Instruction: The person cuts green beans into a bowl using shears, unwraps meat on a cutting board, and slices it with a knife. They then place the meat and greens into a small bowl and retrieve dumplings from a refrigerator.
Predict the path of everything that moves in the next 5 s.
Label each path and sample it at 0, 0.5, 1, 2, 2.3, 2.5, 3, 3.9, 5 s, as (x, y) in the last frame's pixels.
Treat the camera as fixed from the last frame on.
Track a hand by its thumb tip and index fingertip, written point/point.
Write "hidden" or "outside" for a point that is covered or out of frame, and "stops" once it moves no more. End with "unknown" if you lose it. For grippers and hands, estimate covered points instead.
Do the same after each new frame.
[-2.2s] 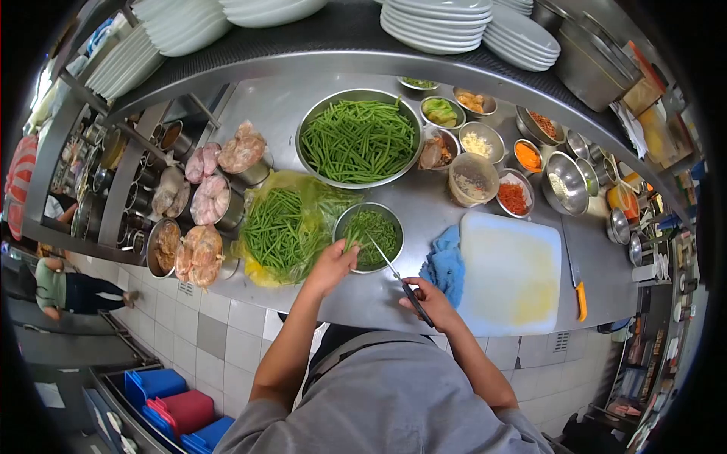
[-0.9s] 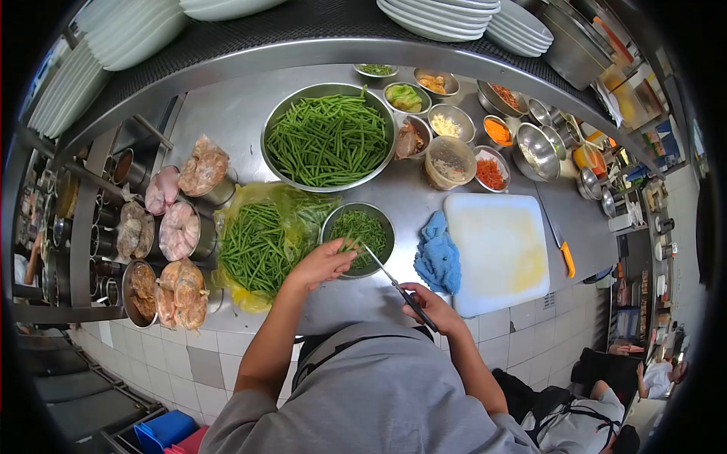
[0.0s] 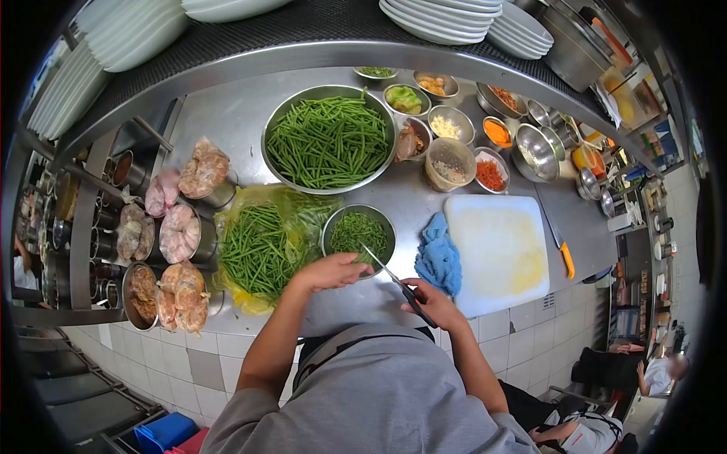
kitchen shears with black and red handles: (399, 284) (403, 282) (394, 276) (384, 278) (381, 273) (385, 277) (378, 275) stops
handful of green beans: (363, 261) (339, 240) (338, 233) (326, 235) (328, 234) (331, 236) (330, 234) (336, 234) (336, 235)
left hand: (365, 264)/(371, 270) (341, 230)/(349, 226) (332, 220)/(334, 217) (322, 226)/(325, 225) (332, 226)/(335, 224) stops
right hand: (400, 306)/(403, 282) (402, 303)/(405, 283) (389, 300)/(395, 270) (385, 304)/(389, 279) (383, 301)/(394, 269) (384, 301)/(392, 275) (383, 306)/(393, 272) (396, 301)/(392, 277) (400, 300)/(393, 275)

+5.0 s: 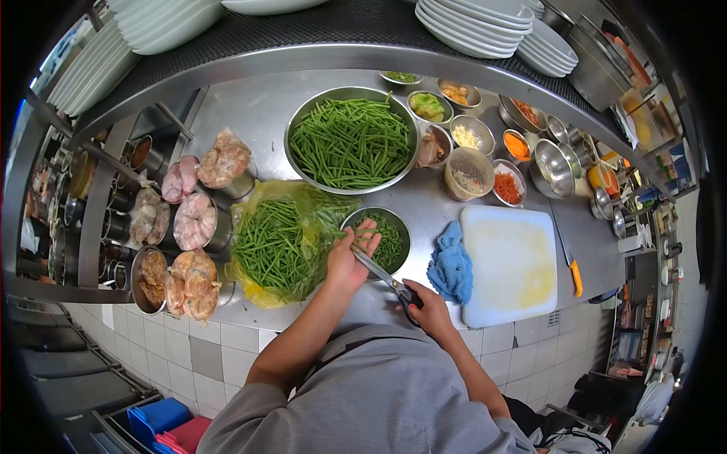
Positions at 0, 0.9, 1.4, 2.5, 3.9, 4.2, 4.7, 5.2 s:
kitchen shears with black and red handles: (392, 283) (418, 278) (420, 284) (397, 276) (392, 287) (397, 285) (404, 287) (397, 284)
green bean: hidden hidden hidden (255, 222) (358, 257) (361, 255) (347, 242) (354, 246)
left hand: (348, 227)/(355, 223) (363, 132)/(354, 110) (249, 230)/(246, 227) (241, 223)/(248, 216) (365, 260)/(364, 261) (370, 257)/(365, 254) (354, 234)/(348, 239) (357, 241)/(354, 243)
right hand: (411, 305)/(406, 279) (413, 301)/(422, 277) (412, 308)/(421, 283) (393, 297)/(400, 271) (390, 309)/(392, 282) (393, 305)/(396, 279) (402, 310)/(402, 286) (395, 301)/(395, 283)

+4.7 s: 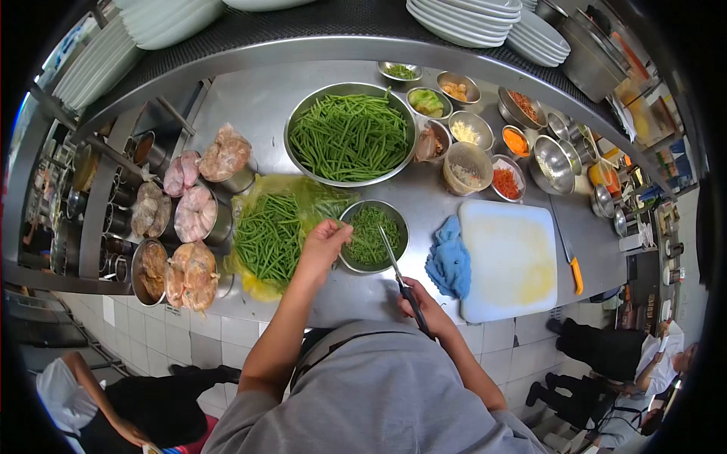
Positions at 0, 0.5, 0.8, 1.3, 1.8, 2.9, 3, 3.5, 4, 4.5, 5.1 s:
kitchen shears with black and red handles: (401, 279) (393, 276) (393, 280) (402, 266) (388, 272) (396, 274) (395, 273) (393, 275) (392, 277) (395, 275) (421, 292)
green bean: hidden hidden hidden (362, 215) (353, 243) (361, 251) (360, 251) (359, 253) (358, 256) (360, 252) (363, 236)
left hand: (350, 225)/(345, 229) (354, 231)/(351, 234) (335, 163)/(321, 150) (355, 211)/(349, 178) (354, 246)/(353, 206) (366, 245)/(365, 248) (364, 245)/(363, 248) (363, 245)/(361, 248) (363, 247)/(362, 250) (364, 243)/(364, 244) (345, 213)/(346, 209)
right hand: (399, 302)/(399, 279) (391, 292)/(392, 275) (392, 297)/(392, 280) (397, 289)/(404, 261) (395, 298)/(399, 270) (408, 299)/(409, 274) (408, 298)/(408, 273) (402, 300)/(403, 274) (401, 302)/(401, 279) (403, 300)/(405, 276) (422, 284)/(412, 276)

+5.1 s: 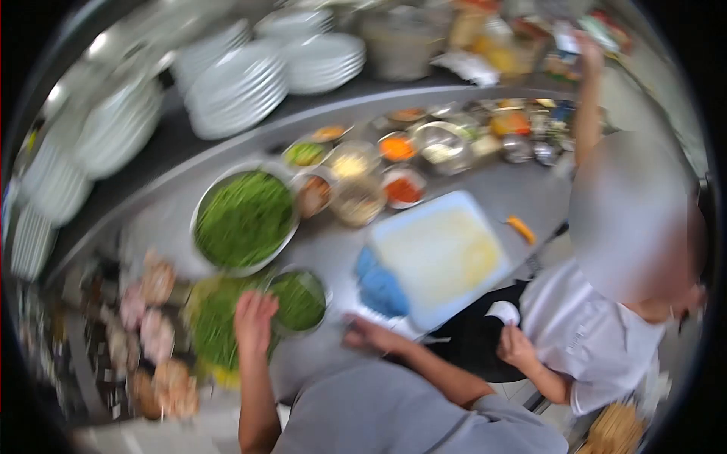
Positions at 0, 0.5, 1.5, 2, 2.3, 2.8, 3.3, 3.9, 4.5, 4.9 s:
kitchen shears with black and red handles: (354, 329) (329, 313) (361, 324) (363, 319) (372, 322) (367, 310) (380, 345) (336, 293) (345, 290) (342, 288)
left hand: (255, 294)/(255, 290) (265, 292)/(267, 293) (267, 226)/(248, 199) (256, 235)/(252, 211) (348, 260)/(360, 240) (463, 365)/(481, 351) (381, 360)/(386, 354) (292, 315)/(296, 304) (339, 298)/(341, 287) (338, 300)/(346, 302)
right hand: (350, 323)/(342, 318) (330, 330)/(323, 310) (361, 334)/(360, 321) (367, 343)/(371, 322) (377, 345)/(381, 326) (366, 325)/(370, 310) (367, 345)/(369, 334) (352, 312)/(341, 291) (367, 301)/(353, 290) (364, 302)/(349, 288)

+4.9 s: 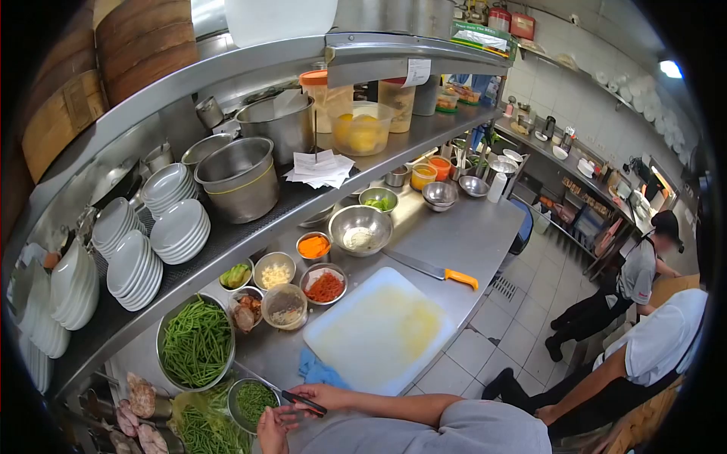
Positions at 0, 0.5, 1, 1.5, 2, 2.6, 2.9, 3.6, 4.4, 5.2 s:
kitchen shears with black and red handles: (282, 393) (304, 380) (301, 384) (317, 359) (297, 390) (292, 402) stops
piece of cooked meat: (244, 316) (244, 316) (244, 316) (244, 316) (244, 316) (240, 317) (247, 316) (238, 293) (414, 328) (406, 334)
clear plastic wrap: (244, 316) (244, 316) (244, 316) (244, 316) (244, 316) (240, 317) (247, 316) (238, 293) (412, 330) (405, 336)
left hand: (273, 407)/(282, 406) (285, 401)/(291, 399) (286, 404)/(293, 408) (276, 419)/(276, 411) (254, 437)/(255, 431) (238, 325)/(239, 302) (246, 315)/(251, 304) (238, 300)/(232, 277) (424, 328)/(416, 312) (405, 320)/(405, 322)
right hand: (296, 404)/(285, 393) (318, 391)/(308, 383) (315, 395)/(305, 387) (314, 371)/(310, 360) (304, 410)/(298, 390) (346, 417)/(346, 409) (391, 431)/(392, 426) (452, 398)/(452, 395) (424, 330)/(425, 296) (421, 340)/(405, 321)

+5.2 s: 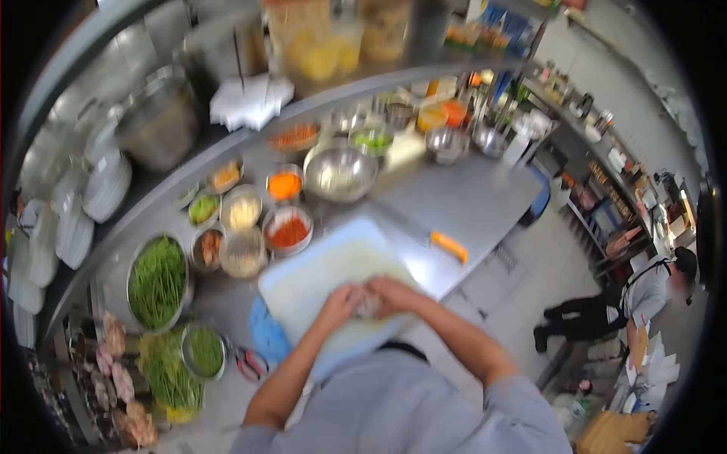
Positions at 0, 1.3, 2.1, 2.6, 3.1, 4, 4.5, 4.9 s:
clear plastic wrap: (366, 303) (356, 292) (355, 293) (347, 293) (306, 257) (395, 291) (498, 311) (534, 244)
left hand: (361, 290)/(362, 291) (352, 311)/(351, 292) (344, 279)/(348, 279) (338, 296)/(333, 283) (292, 267)/(291, 264) (343, 303)/(341, 287) (327, 301)/(320, 288) (347, 261)/(332, 255)
right hand: (379, 314)/(365, 288) (366, 307)/(364, 272) (365, 294)/(359, 277) (373, 304)/(363, 274) (387, 311)/(379, 281) (399, 284)/(400, 278) (506, 305)/(508, 300) (539, 243)/(540, 240)

